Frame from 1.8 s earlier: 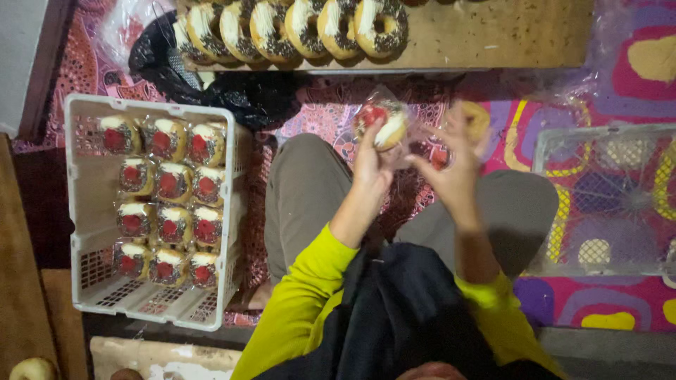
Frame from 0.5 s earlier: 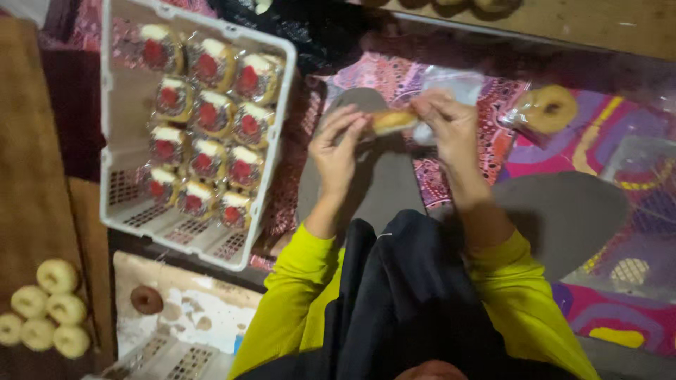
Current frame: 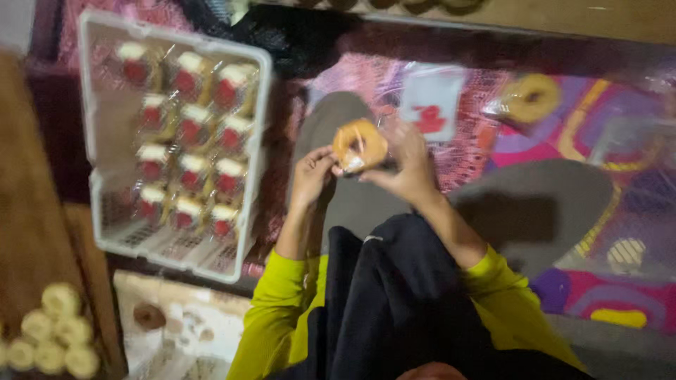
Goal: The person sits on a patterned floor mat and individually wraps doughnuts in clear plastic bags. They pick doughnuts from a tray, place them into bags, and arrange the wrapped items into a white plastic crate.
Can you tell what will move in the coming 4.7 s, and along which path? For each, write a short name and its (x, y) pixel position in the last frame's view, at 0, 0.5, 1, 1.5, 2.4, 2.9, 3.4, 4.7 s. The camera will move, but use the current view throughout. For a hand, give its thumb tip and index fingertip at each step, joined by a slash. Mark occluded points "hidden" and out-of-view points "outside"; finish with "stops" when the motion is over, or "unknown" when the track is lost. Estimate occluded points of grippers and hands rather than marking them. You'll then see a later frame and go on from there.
white plastic crate of wrapped doughnuts: (174, 148) (174, 148) (174, 148) (174, 148) (174, 148) (171, 150) (190, 181) outside
wrapped doughnut: (360, 146) (520, 81) (430, 100) (223, 126) hidden hidden hidden hidden
small stack of wrapped doughnuts: (528, 99) (514, 95) (398, 131) (198, 150) hidden hidden hidden hidden
left hand: (336, 152)/(342, 145) (483, 72)/(490, 75) (403, 160)/(365, 107) (186, 158)/(184, 163) (148, 118)/(116, 122) (168, 249)/(156, 250) unknown
right hand: (376, 172)/(390, 135) (505, 109)/(546, 64) (437, 138)/(423, 92) (222, 128)/(217, 103) (205, 122)/(181, 96) (221, 60)/(228, 50) (379, 118)/(390, 105) (641, 216)/(649, 211)

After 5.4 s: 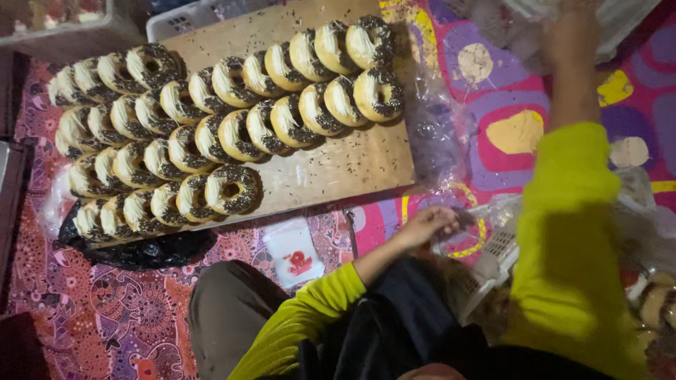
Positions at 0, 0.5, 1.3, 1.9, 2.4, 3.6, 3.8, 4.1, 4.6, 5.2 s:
white plastic crate of wrapped doughnuts: (591, 285) (595, 366) stops
white plastic mesh crate: (570, 26) (539, 66) outside (524, 243) (183, 364) (141, 362) outside outside stops
stack of clear bags with red logo: (293, 252) (293, 252) (293, 252) (293, 252) (293, 252) (293, 252) (281, 295) (315, 277) (316, 269) (312, 276)
left hand: (452, 215)/(457, 218) (485, 106)/(477, 103) (494, 119)/(492, 118) (298, 219)/(354, 213) outside outside (109, 379)/outside (291, 278)/(287, 264) (304, 273)/(302, 248) (243, 267)/(263, 257)
right hand: (542, 23)/outside (496, 127)/(507, 118) (641, 167)/(656, 175) (478, 317)/(510, 304) outside outside/(197, 372) (289, 298)/(288, 294) (345, 259)/(347, 251) (309, 268)/(307, 259) (261, 306)/(260, 275)

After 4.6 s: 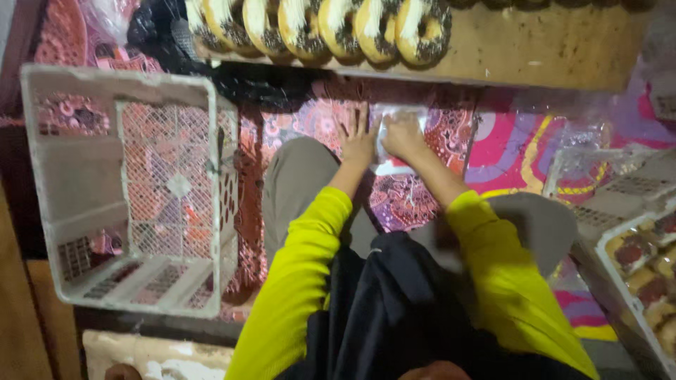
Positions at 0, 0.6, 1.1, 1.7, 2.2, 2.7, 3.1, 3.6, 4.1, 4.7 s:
stack of clear bags with red logo: (399, 139) (397, 145) (397, 145) (397, 145) (397, 145) (397, 145) (397, 145) (397, 145) (397, 145) (399, 155)
cream and chocolate sprinkle doughnut: (423, 30) (423, 30) (423, 30) (425, 177) (460, 189) (414, 173) (423, 265) (398, 294) (331, 200) (462, 141)
clear plastic bag with red logo: hidden (346, 120) (282, 148) (381, 135) (430, 166) (416, 178) (423, 258) (400, 294) (331, 205) (463, 143)
left hand: (370, 143)/(380, 115) (328, 112)/(345, 110) (268, 137)/(283, 132) (355, 139)/(385, 130) (435, 179)/(423, 156) (424, 171)/(437, 169) (414, 224)/(425, 215) (425, 304)/(446, 284) (319, 230)/(314, 224) (379, 159)/(368, 141)
right hand: (389, 138)/(388, 127) (382, 151)/(390, 116) (459, 61)/(521, 5) (413, 196)/(521, 161) (441, 214)/(558, 196) (444, 228)/(502, 190) (446, 247)/(441, 227) (417, 299)/(403, 271) (359, 215)/(358, 208) (462, 145)/(480, 135)

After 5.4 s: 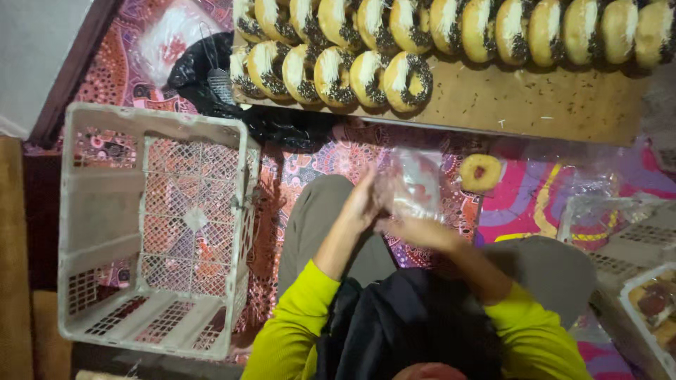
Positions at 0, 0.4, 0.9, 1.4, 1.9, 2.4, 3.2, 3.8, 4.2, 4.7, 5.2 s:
cream and chocolate sprinkle doughnut: (407, 82) (426, 97) (453, 139) (456, 237) (475, 300) (438, 361) (417, 337) (354, 251) (491, 189) (501, 184) (501, 184)
clear plastic bag with red logo: (399, 188) (322, 180) (369, 171) (442, 217) (480, 303) (452, 358) (418, 343) (354, 255) (491, 191) (500, 185) (500, 185)
clear plastic bag with red logo: hidden hidden hidden hidden hidden hidden (485, 248) (485, 248) (485, 248) (462, 245) (425, 335)
left hand: (367, 174)/(362, 164) (306, 169)/(319, 164) (348, 161)/(366, 155) (432, 203)/(430, 192) (457, 252)/(465, 236) (446, 312)/(452, 302) (392, 291)/(403, 287) (333, 264)/(332, 264) (448, 246)/(447, 236) (428, 263)/(403, 226) (404, 253)/(419, 243)
right hand: (391, 211)/(386, 187) (427, 122)/(474, 55) (425, 166)/(528, 128) (446, 256)/(553, 222) (511, 264)/(506, 244) (517, 309)/(522, 300) (436, 292)/(422, 282) (373, 254)/(382, 254) (499, 199)/(521, 193) (438, 235)/(440, 235) (405, 309)/(404, 298)

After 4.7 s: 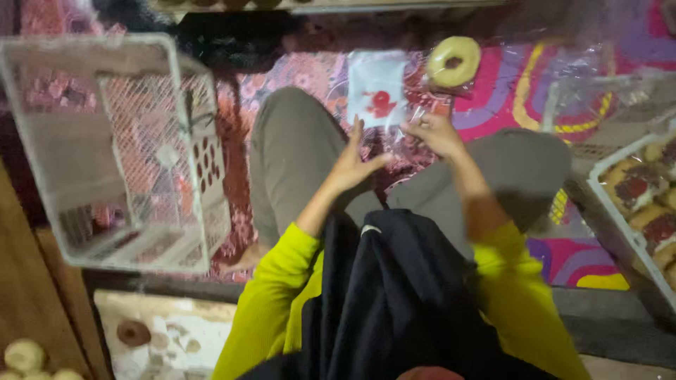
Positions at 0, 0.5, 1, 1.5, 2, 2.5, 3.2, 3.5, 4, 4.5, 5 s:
cream and chocolate sprinkle doughnut: outside outside outside outside outside outside (369, 91) (392, 146) (368, 225) (372, 223) (374, 229)
clear plastic bag with red logo: (420, 121) (344, 180) (330, 188) (265, 82) (178, 81) (271, 60) (348, 110) (377, 177) (351, 264) (338, 240) (343, 236)
left hand: (387, 148)/(361, 112) (352, 131)/(369, 121) (331, 126)/(336, 119) (289, 80)/(307, 61) (201, 79)/(208, 65) (262, 64)/(284, 46) (355, 73)/(369, 65) (362, 122)/(378, 111) (367, 184)/(378, 175) (378, 190)/(387, 177) (385, 192)/(399, 175)
right hand: (407, 126)/(410, 128) (353, 184)/(348, 170) (371, 136)/(363, 139) (339, 116)/(326, 89) outside outside (365, 132)/(454, 55) (405, 118)/(400, 106) (465, 141)/(466, 123) (435, 172)/(429, 146) (445, 163)/(444, 150)

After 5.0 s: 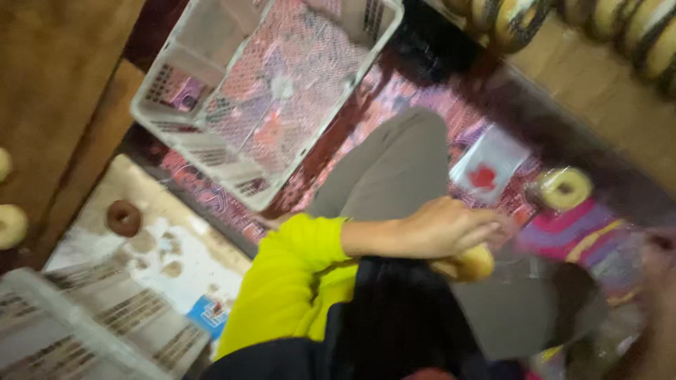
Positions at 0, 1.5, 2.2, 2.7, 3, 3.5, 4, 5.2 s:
cream and chocolate sprinkle doughnut: (581, 176) (581, 176) (581, 176) (567, 189) (463, 132) (301, 42) (368, 48) (368, 48)
cream and chocolate sprinkle doughnut: (565, 189) (565, 189) (565, 189) (560, 183) (548, 171) (292, 30) (353, 42) (353, 42)
cream and chocolate sprinkle doughnut: (468, 261) (455, 234) (402, 153) (570, 180) (559, 170) (282, 23) (338, 34) (338, 34)
clear plastic bag with red logo: (563, 190) (563, 190) (563, 190) (560, 183) (463, 128) (292, 30) (353, 42) (353, 42)
clear plastic bag with red logo: (475, 251) (455, 235) (401, 156) (568, 181) (559, 170) (282, 23) (338, 34) (338, 34)
left hand: (498, 236)/(514, 230) (472, 240)/(493, 246) (376, 170)/(374, 168) (549, 174)/(542, 160) (547, 184)/(523, 148) (308, 47)/(265, 6) (418, 75)/(415, 62) (372, 68)/(390, 66)
right hand: (566, 245)/(573, 234) (451, 249)/(453, 215) (422, 174)/(421, 180) (584, 190)/(590, 189) (566, 185)/(584, 171) (515, 186)/(513, 165) (541, 213)/(543, 209) (471, 47)/(549, 18)

